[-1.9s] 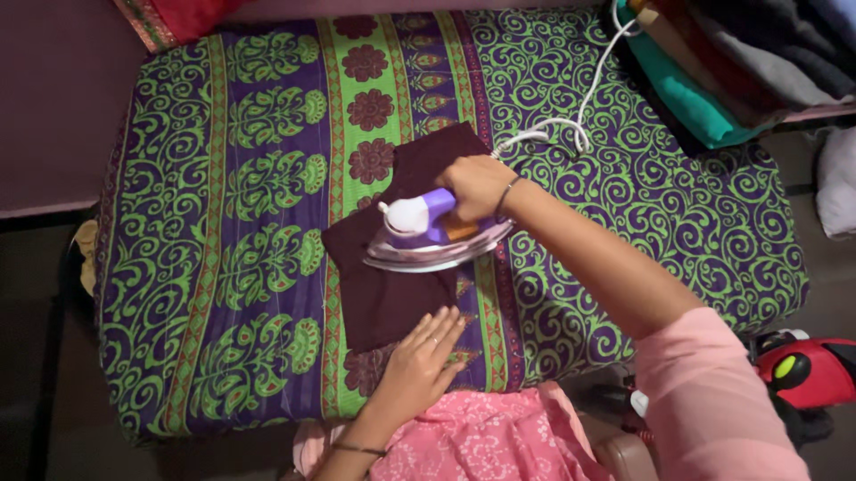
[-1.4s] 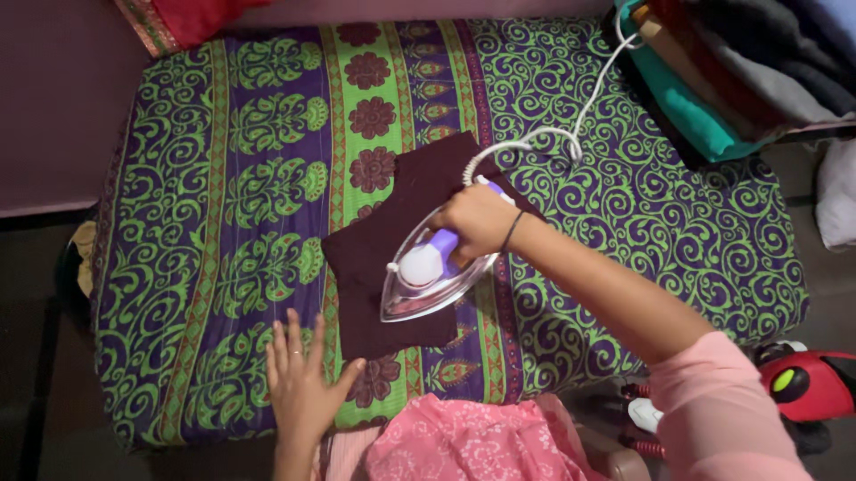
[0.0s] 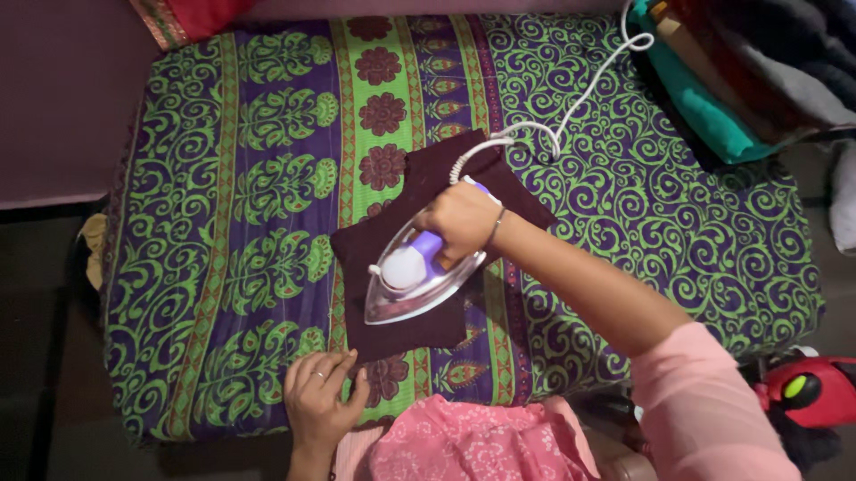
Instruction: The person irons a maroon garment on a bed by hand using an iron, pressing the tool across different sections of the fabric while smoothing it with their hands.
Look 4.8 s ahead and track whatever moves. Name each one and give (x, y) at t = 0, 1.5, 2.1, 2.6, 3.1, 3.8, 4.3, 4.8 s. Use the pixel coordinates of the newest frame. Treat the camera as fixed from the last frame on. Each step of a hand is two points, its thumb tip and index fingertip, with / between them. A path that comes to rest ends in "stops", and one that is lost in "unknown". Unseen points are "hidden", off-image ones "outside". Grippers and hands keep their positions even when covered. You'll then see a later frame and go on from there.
purple and white iron: (431, 262) (460, 231) (392, 210) (464, 226) (462, 227) (432, 228) (489, 284) (471, 211)
left hand: (359, 369)/(352, 354) (347, 250)/(338, 260) (314, 245)/(312, 247) (330, 242)/(325, 232) (329, 237)/(326, 234) (341, 249)/(317, 224) (347, 245)/(329, 223) (400, 263)/(374, 231)
right hand: (446, 266)/(420, 234) (469, 227)/(476, 204) (399, 197)/(402, 180) (477, 220)/(482, 198) (474, 219)/(473, 184) (444, 224)/(440, 199) (500, 298)/(494, 256) (482, 201)/(489, 184)

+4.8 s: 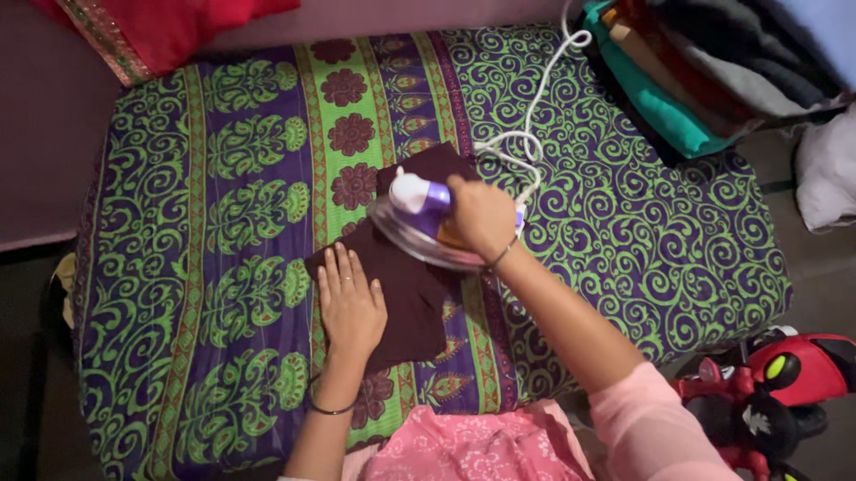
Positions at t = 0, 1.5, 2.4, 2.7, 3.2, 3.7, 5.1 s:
purple and white iron: (441, 223) (442, 186) (516, 230) (492, 192) (480, 170) (489, 251) (460, 172)
left hand: (376, 280)/(348, 250) (401, 286)/(349, 249) (397, 286)/(346, 248) (398, 285)/(346, 249) (400, 289)/(347, 251) (397, 287)/(340, 251) (363, 307)/(309, 257)
right hand: (451, 213)/(456, 196) (431, 165)/(459, 153) (524, 223)/(538, 180) (513, 179)/(514, 147) (501, 149)/(500, 120) (507, 248)/(496, 214) (473, 155)/(459, 136)

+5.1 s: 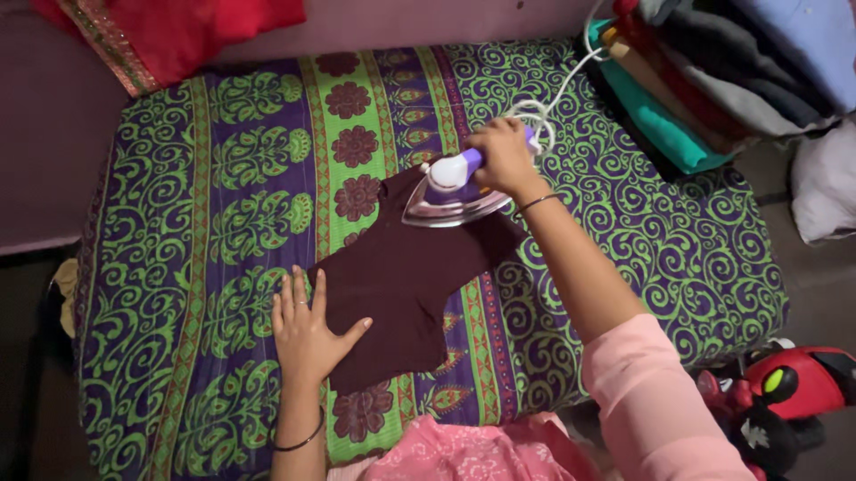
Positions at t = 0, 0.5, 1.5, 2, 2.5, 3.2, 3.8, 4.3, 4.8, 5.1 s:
purple and white iron: (467, 186) (404, 250) (481, 187) (401, 249) (367, 250) (447, 231) (385, 267) (395, 281) (457, 314) (431, 310)
left hand: (369, 319)/(317, 268) (371, 321)/(296, 269) (363, 335)/(296, 293) (364, 336)/(291, 295) (361, 337)/(285, 297) (366, 380)/(336, 343) (368, 407)/(352, 379) (356, 407)/(346, 387) (347, 407)/(333, 386) (346, 403)/(338, 390)
right hand: (480, 169)/(467, 150) (411, 241)/(411, 219) (497, 173)/(495, 161) (410, 239)/(412, 220) (373, 243)/(376, 224) (461, 223)/(457, 206) (396, 255)/(392, 235) (415, 273)/(404, 251) (481, 316)/(453, 296) (453, 300)/(436, 280)

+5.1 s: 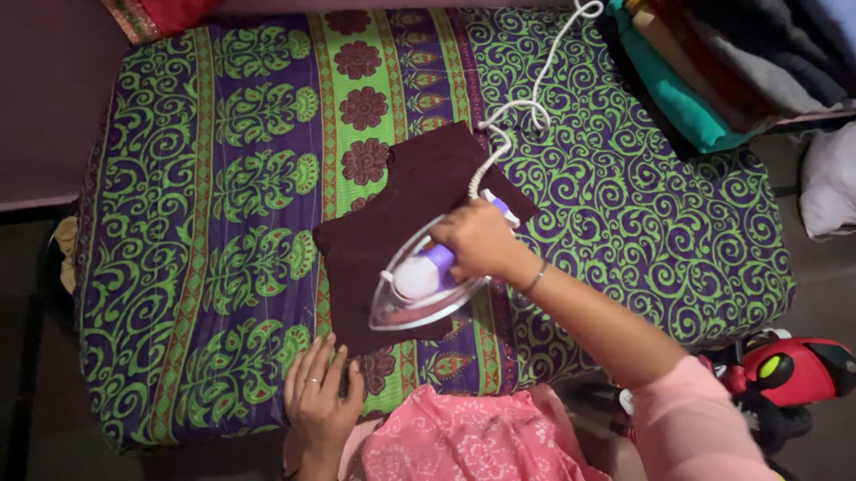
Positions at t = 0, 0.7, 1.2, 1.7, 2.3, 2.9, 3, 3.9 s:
purple and white iron: (436, 274) (406, 281) (468, 240) (470, 164) (485, 142) (486, 225) (484, 221) (451, 194)
left hand: (350, 362)/(342, 349) (338, 366)/(302, 348) (368, 299)/(330, 266) (389, 277)/(346, 240) stops
right hand: (459, 265)/(442, 244) (425, 274)/(412, 257) (486, 240)/(477, 210) (480, 159)/(485, 137) (501, 128)/(505, 119) (495, 229)/(501, 203) (496, 222)/(501, 197) (467, 190)/(468, 170)

